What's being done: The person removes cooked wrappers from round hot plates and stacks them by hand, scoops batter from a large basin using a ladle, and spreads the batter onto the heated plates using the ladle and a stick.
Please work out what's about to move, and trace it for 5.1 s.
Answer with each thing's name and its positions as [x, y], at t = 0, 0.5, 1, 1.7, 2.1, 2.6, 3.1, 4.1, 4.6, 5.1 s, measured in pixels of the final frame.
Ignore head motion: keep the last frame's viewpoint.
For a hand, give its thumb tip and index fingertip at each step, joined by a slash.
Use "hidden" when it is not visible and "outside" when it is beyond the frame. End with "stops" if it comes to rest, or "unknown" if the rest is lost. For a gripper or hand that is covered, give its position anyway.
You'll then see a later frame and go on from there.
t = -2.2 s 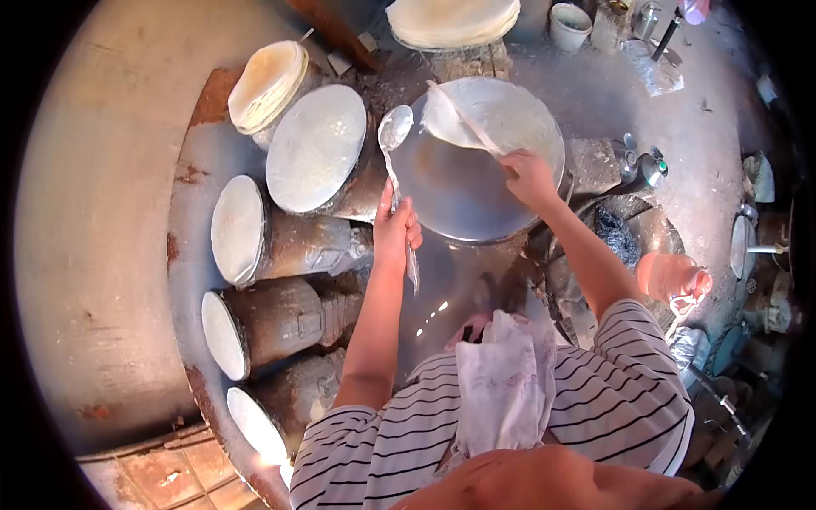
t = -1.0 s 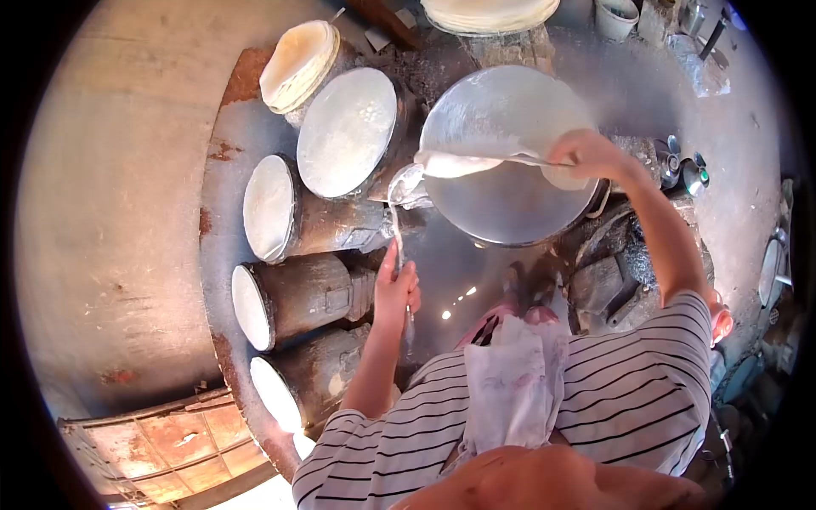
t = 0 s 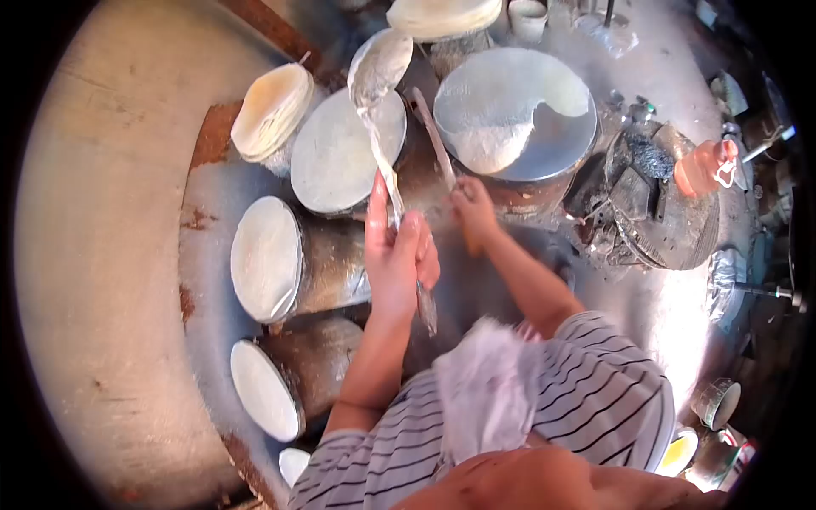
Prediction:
metal ladle: [386, 172] [348, 218] [453, 159] [567, 92] [557, 109] [551, 140] [509, 152] [507, 45] outside [518, 504]
flat wooden spreading stick: [442, 159] [533, 149] [565, 130] [589, 126] [595, 134] [592, 171] [556, 161] [561, 82] [465, 345] [380, 480]
left hand: [413, 216]/[378, 173] [373, 262]/[343, 217] [480, 216]/[448, 170] [585, 114]/[560, 90] [557, 104]/[556, 103] [560, 135]/[557, 150] [498, 150]/[498, 179] [493, 45]/[503, 52] outside [511, 505]/[508, 507]
right hand: [454, 196]/[458, 183] [523, 183]/[527, 176] [576, 186]/[573, 177] [622, 163]/[614, 152] [627, 170]/[620, 153] [613, 225]/[607, 213] [594, 209]/[590, 197] [611, 98]/[602, 91] [524, 302]/[507, 301] [403, 450]/[390, 448]

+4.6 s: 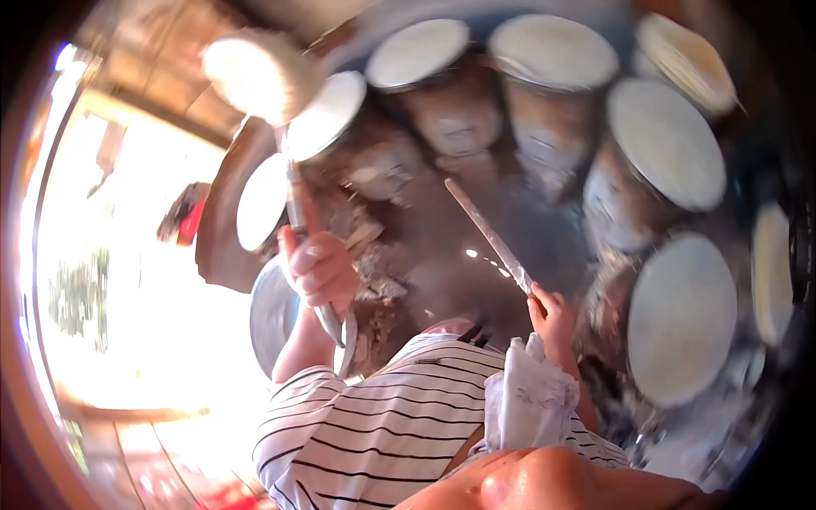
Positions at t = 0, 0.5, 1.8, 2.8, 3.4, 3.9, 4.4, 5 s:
metal ladle: [293, 191] [308, 291] hidden hidden hidden hidden hidden hidden
flat wooden spreading stick: [497, 245] [347, 166] [294, 143] [356, 39] outside [609, 35] [643, 55] [636, 45]
thin round cooked wrapper: [325, 115] [325, 115] [325, 115] [328, 107] [450, 30] [550, 54] [557, 53] [572, 29]
thin round cooked wrapper: [553, 51] [553, 51] [553, 51] [553, 51] [553, 51] hidden hidden [567, 41]
left hand: [282, 229]/[308, 182] [307, 284]/[305, 282] [324, 135]/[317, 132] [315, 118]/[313, 111] [417, 61]/[428, 46] [513, 69]/[525, 61] [523, 54]/[528, 49] outside
right hand: [530, 303]/[533, 287] [384, 185]/[384, 173] [330, 122]/[327, 115] [361, 63]/[366, 70] [482, 7]/[490, 10] [603, 57]/[609, 61] [626, 69]/[633, 81] [625, 56]/[630, 67]

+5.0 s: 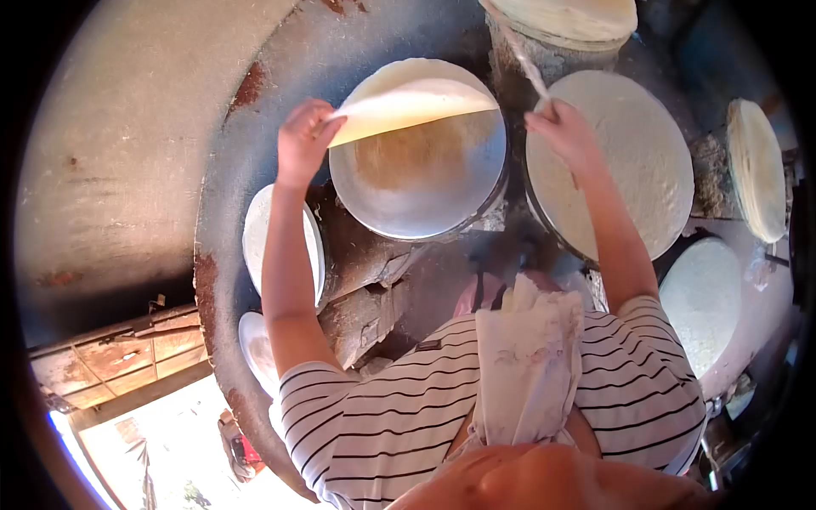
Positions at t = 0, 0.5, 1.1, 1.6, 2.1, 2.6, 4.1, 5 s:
flat wooden spreading stick: [532, 74] [485, 3] outside outside outside hidden [327, 413] [387, 463]
thin round cooked wrapper: [411, 92] [380, 28] outside hidden hidden hidden hidden hidden
thin round cooked wrapper: [414, 112] [385, 48] outside outside outside outside outside hidden
left hand: [344, 125]/[334, 122] [312, 11]/[306, 13] unknown
right hand: [530, 116]/[543, 125] [477, 35]/[492, 41] [565, 6]/[581, 8] [619, 2]/[625, 7] outside/[570, 8] [581, 13]/[593, 21] [359, 426]/[351, 412] [389, 461]/[391, 457]

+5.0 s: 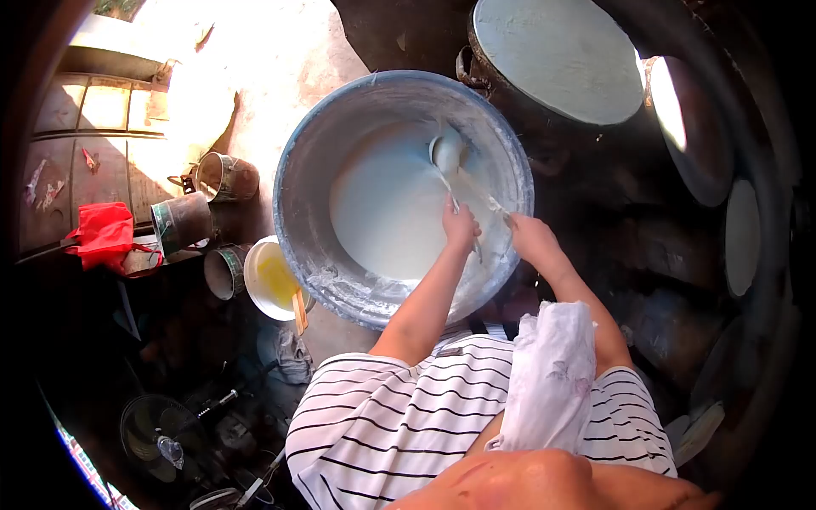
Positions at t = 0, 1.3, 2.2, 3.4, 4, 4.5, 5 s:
metal ladle: [453, 194] [419, 215] [756, 191] [721, 110] [707, 95] [721, 120] [754, 157]
flat wooden spreading stick: [491, 201] [543, 222] [730, 232] [731, 179] [728, 163] [726, 134] [734, 153]
left hand: [463, 202]/[457, 191] [403, 243]/[407, 284] [753, 191]/[752, 197] [703, 117]/[714, 110] [705, 106]/[702, 98] [713, 120]/[713, 133] [748, 168]/[748, 190]
right hand: [520, 227]/[516, 224] [570, 272]/[555, 263] [716, 250]/[721, 243] [716, 204]/[723, 194] [718, 194]/[722, 182] [721, 164]/[720, 151] [732, 194]/[733, 183]

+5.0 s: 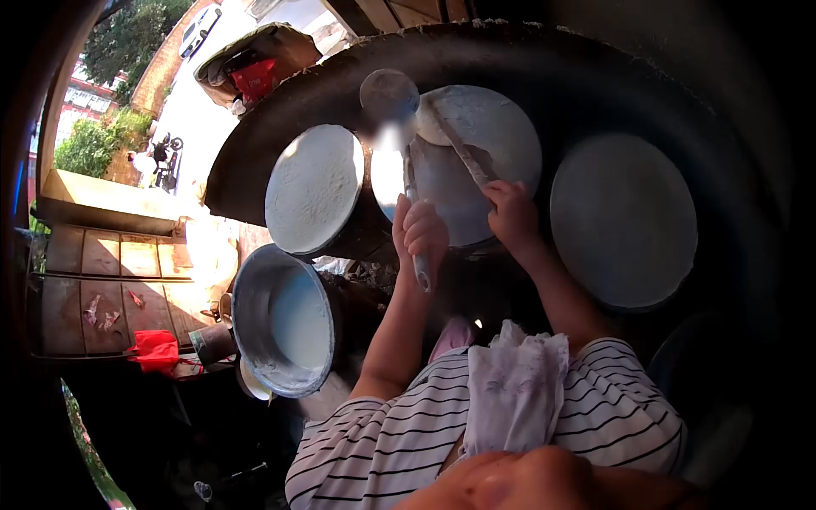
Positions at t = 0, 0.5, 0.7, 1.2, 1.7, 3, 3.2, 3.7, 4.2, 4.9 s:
metal ladle: [407, 168] [377, 177] [381, 172] [412, 229] [421, 267] [274, 273] [261, 277] [277, 269] [362, 232] [439, 173]
flat wooden spreading stick: [467, 156] [511, 122] [461, 136] [449, 149] [459, 165] [385, 242] [412, 254] [458, 260] [499, 245] [534, 207]
left hand: [398, 193]/[403, 223] [381, 221]/[379, 188] [397, 206]/[382, 179] [428, 279]/[408, 250] [432, 316]/[414, 281] [274, 295]/[276, 267] [264, 304]/[266, 271] [286, 307]/[280, 269] [370, 279]/[363, 233] [445, 222]/[438, 177]
right hand: [504, 202]/[493, 189] [543, 164]/[533, 151] [500, 165]/[489, 157] [494, 165]/[475, 159] [518, 164]/[498, 161] [383, 258]/[391, 252] [403, 274]/[414, 264] [460, 292]/[464, 280] [509, 294]/[508, 283] [537, 250]/[539, 232]

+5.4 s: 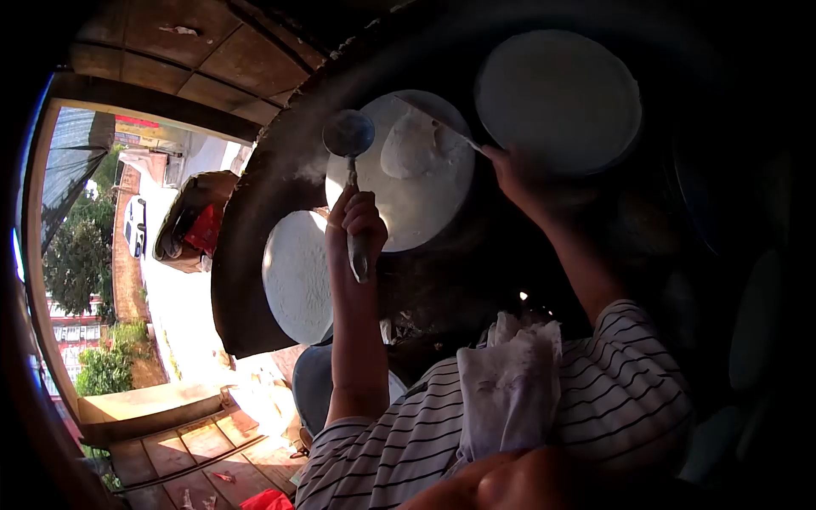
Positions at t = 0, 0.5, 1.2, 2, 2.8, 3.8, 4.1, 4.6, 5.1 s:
metal ladle: [352, 181] [384, 219] [305, 220] [768, 242] [753, 172] [726, 132] [724, 146] [729, 183] [714, 239]
flat wooden spreading stick: [459, 135] [439, 215] [411, 213] [740, 275] [765, 246] [763, 216] [746, 171] [744, 174] [744, 184]
left hand: [348, 186]/[342, 206] [396, 215]/[397, 231] [295, 214]/[296, 237] [765, 237]/[758, 247] [753, 181]/[753, 172] [708, 160]/[720, 138] [711, 186]/[722, 159] [721, 234]/[723, 200] [701, 282]/[711, 251]
right hand: [494, 163]/[484, 151] [468, 245]/[464, 232] [454, 228]/[447, 213] [723, 291]/[729, 285] [739, 277]/[748, 266] [750, 260]/[755, 245] [746, 218]/[745, 202] [754, 215]/[753, 201] [759, 226]/[757, 214]

